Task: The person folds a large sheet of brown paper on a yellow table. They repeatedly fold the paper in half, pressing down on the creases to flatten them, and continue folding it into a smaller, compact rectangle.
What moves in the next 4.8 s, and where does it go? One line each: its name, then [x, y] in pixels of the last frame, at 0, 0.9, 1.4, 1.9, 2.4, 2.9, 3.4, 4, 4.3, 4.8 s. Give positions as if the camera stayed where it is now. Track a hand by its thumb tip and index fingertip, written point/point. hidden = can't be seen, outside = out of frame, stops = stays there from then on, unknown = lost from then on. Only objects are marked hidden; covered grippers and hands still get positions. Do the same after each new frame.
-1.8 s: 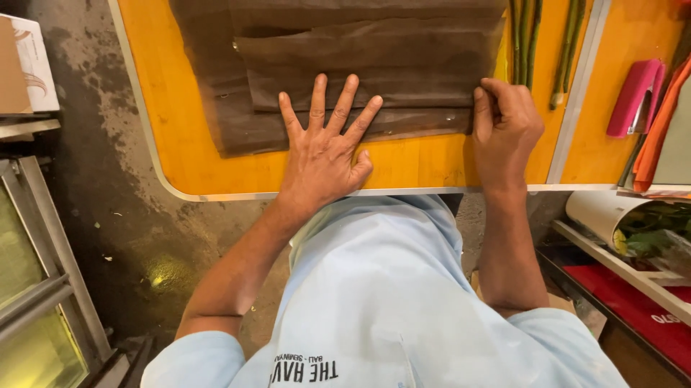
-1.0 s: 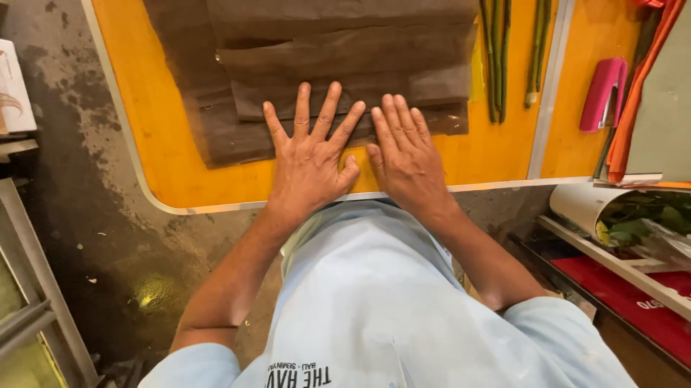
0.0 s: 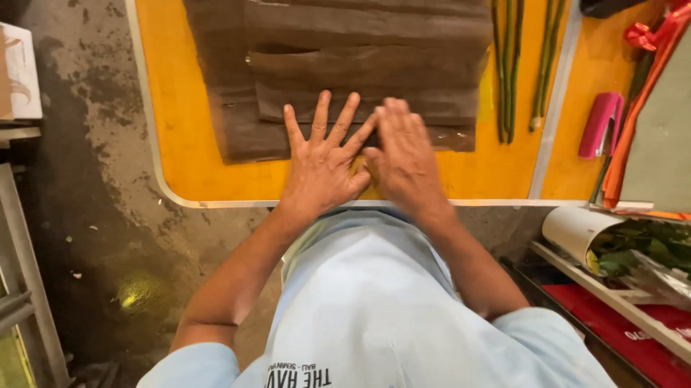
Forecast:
brown paper sheet: [367, 56] [374, 45] [374, 47] [373, 52] [372, 57] [373, 49] [372, 53] [371, 48] [358, 47] [342, 45]
left hand: [364, 165]/[380, 116] [364, 169]/[374, 112] [335, 165]/[333, 115] [294, 154]/[255, 106] [394, 178]/[383, 113] [393, 179]/[390, 122] [390, 177]/[381, 119] [389, 167]/[376, 124] [346, 172]/[325, 122] [328, 168]/[297, 117]
right hand: [367, 149]/[379, 109] [382, 138]/[376, 111] [375, 144]/[367, 122] [369, 147]/[363, 120] [378, 144]/[380, 116] [442, 113]/[445, 88] [382, 89]/[387, 79] [342, 92]/[348, 89] [344, 96]/[348, 94] [331, 106]/[328, 106]

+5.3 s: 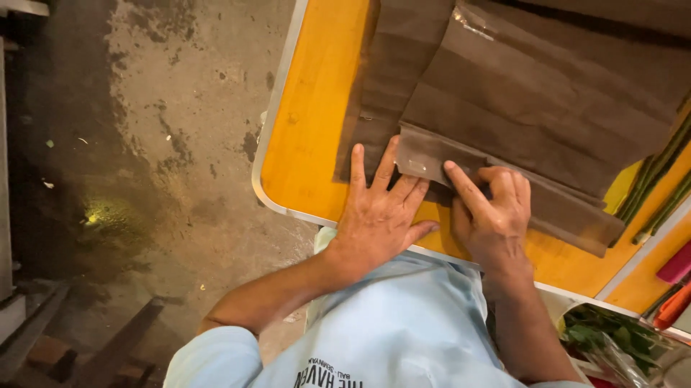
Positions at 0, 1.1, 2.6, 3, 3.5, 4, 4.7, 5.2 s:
brown paper sheet: [531, 125] [533, 125] [531, 123] [532, 127] [532, 127] [533, 126] [535, 138] [541, 145]
left hand: [439, 224]/[430, 170] [435, 220]/[431, 167] [427, 221]/[418, 179] [427, 219]/[417, 181] [429, 221]/[416, 183] [431, 222]/[415, 181] [375, 170]/[401, 133] [379, 168]/[404, 134]
right hand: [465, 185]/[449, 168] [462, 187]/[440, 159] [438, 179]/[415, 138] [435, 177]/[411, 133] [434, 176]/[409, 132] [439, 176]/[411, 128] [433, 172]/[411, 132] [430, 180]/[420, 140]

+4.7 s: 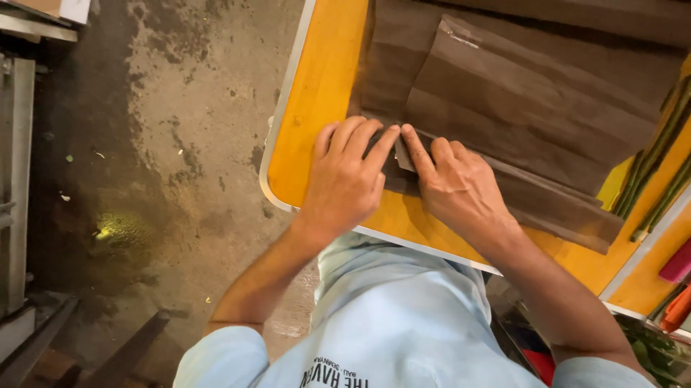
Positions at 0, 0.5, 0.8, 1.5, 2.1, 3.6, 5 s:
brown paper sheet: [524, 129] [531, 137] [539, 141] [549, 144] [524, 131] [574, 129] [535, 128]
left hand: [374, 164]/[397, 128] [378, 163]/[401, 130] [391, 166]/[401, 134] [495, 204]/[495, 152] [484, 203]/[485, 153] [482, 201]/[484, 153] [477, 200]/[478, 151]
right hand: [430, 167]/[407, 129] [428, 175]/[416, 137] [441, 181]/[437, 146] [558, 264]/[564, 244] [640, 236]/outside [630, 239]/[654, 235] [607, 201]/[614, 196]

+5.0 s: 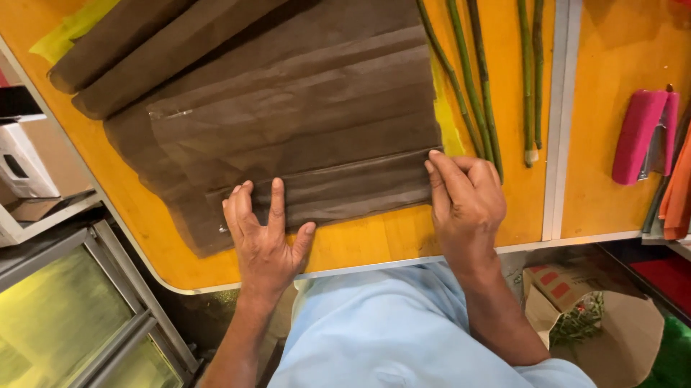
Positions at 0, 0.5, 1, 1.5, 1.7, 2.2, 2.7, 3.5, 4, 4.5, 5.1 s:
brown paper sheet: [302, 138] [303, 144] [300, 149] [299, 149] [300, 148] [295, 156] [296, 152] [299, 152] [297, 149] [293, 152] [288, 155]
left hand: [313, 223]/[280, 182] [311, 234]/[278, 186] [297, 188]/[274, 191] [307, 194]/[337, 185] [309, 194]/[340, 177] [305, 198]/[341, 175] [307, 200]/[341, 176] [312, 199]/[341, 179] [320, 220]/[311, 181] [239, 233]/[227, 193] [237, 243]/[194, 210]
right hand: [433, 161]/[430, 154] [431, 164]/[426, 153] [427, 171]/[425, 160] [426, 171]/[422, 158] [425, 172]/[423, 158] [403, 189]/[389, 171] [364, 201]/[362, 170] [352, 204]/[342, 179] [356, 206]/[349, 181] [356, 203]/[352, 177] [360, 203]/[353, 176]

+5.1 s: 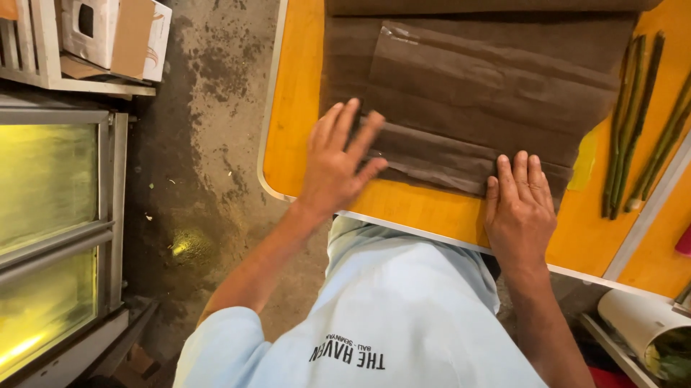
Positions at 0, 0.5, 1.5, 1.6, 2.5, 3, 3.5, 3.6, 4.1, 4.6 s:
brown paper sheet: [480, 110] [482, 112] [474, 117] [475, 117] [470, 117] [476, 112] [469, 110] [468, 110] [468, 106] [463, 103]
left hand: [387, 161]/[379, 115] [392, 182]/[388, 134] [480, 206]/[486, 158] [475, 203]/[481, 155] [463, 205]/[478, 155] [377, 157]/[388, 129] [360, 146]/[376, 141] [370, 156]/[374, 141] [367, 137]/[366, 127] [365, 129]/[362, 122]
right hand: [494, 179]/[502, 155] [494, 180]/[501, 157] [494, 179]/[504, 156] [497, 180]/[506, 157] [475, 182]/[482, 158] [459, 185]/[461, 167] [473, 178]/[475, 178] [485, 181]/[481, 180] [481, 162]/[488, 166] [472, 153]/[486, 163]

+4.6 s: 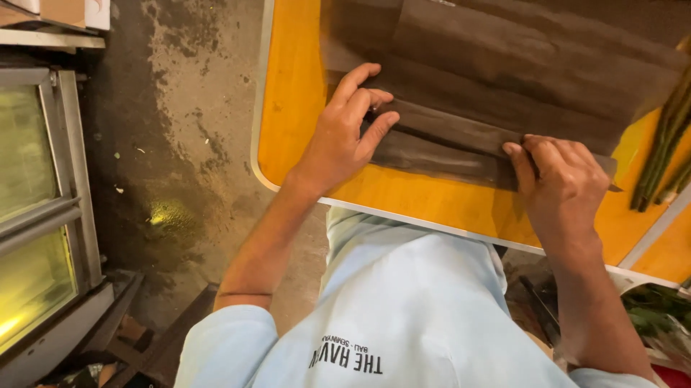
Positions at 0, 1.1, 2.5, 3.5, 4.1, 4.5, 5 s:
left hand: [392, 116]/[387, 105] [389, 107]/[374, 113] [476, 184]/[463, 116] [474, 193]/[486, 129] [480, 194]/[484, 126] [484, 195]/[491, 133] [482, 193]/[493, 137]
right hand: [510, 141]/[527, 154] [506, 137]/[527, 150] [509, 135]/[525, 153] [584, 157]/[604, 151] [599, 159]/[620, 163] [637, 171]/[659, 155] [601, 160]/[613, 173]

